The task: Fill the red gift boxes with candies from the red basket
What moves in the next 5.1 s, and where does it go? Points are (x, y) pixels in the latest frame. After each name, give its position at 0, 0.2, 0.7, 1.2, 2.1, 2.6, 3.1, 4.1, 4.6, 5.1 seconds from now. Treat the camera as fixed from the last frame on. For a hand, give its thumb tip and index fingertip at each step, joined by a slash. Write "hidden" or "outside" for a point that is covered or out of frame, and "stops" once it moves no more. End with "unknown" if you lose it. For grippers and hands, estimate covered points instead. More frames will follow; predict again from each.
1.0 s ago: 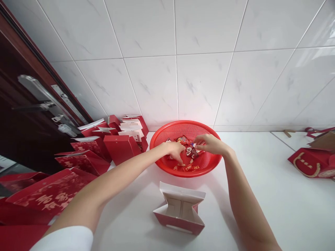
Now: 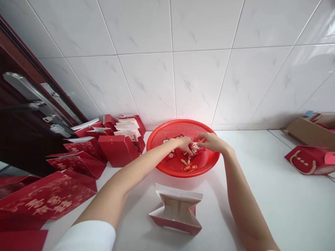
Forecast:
red candy with round white label: hidden hidden hidden hidden hidden hidden hidden hidden (182, 145) (181, 137)
candy with black and white patterned wrapper: hidden hidden hidden hidden (186, 139) (187, 141) (189, 148) hidden hidden hidden
right hand: (197, 143)/(196, 143) (198, 144)/(195, 143) (196, 146)/(194, 144) (195, 148)/(193, 145) (189, 142)/(191, 144) (191, 145)/(193, 146) (193, 152)/(191, 152) (192, 157)/(191, 156) (183, 146)/(189, 149) (183, 136)/(190, 142)

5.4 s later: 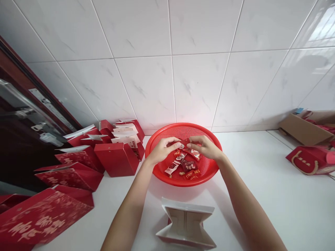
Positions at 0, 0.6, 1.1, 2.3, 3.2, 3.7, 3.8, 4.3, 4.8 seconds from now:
red candy with round white label: (184, 144) (182, 141) (183, 139) (182, 136) (181, 137) (183, 135) (182, 134) (182, 135) (186, 139)
left hand: (184, 143)/(182, 146) (182, 141)/(181, 143) (182, 142)/(182, 141) (178, 140)/(178, 133) (179, 136)/(177, 135) (182, 137)/(179, 143) (181, 136)/(178, 143) (182, 137)/(180, 145) (190, 146)/(187, 149)
right hand: (185, 144)/(194, 149) (184, 144)/(189, 145) (185, 143)/(189, 146) (187, 135)/(190, 141) (187, 136)/(189, 139) (187, 135)/(191, 137) (186, 136)/(192, 139) stops

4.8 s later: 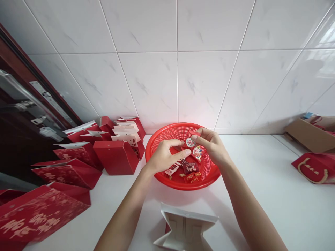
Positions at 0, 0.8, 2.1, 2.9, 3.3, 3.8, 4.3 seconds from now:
red candy with round white label: (191, 142) (178, 153) (182, 151) (182, 151) (182, 151) (182, 151) hidden
dark maroon candy packet: (189, 167) (189, 166) (188, 160) (184, 160) stops
left hand: (193, 148)/(190, 151) (177, 144)/(180, 144) (174, 154)/(180, 151) (173, 165)/(181, 162) (177, 148)/(183, 148) (184, 142)/(183, 142) (185, 143)/(182, 135)
right hand: (191, 135)/(195, 141) (187, 166)/(186, 169) (199, 168)/(200, 173) (197, 162)/(199, 167) (192, 142)/(188, 146) (188, 148)/(186, 154) (189, 139)/(192, 140)

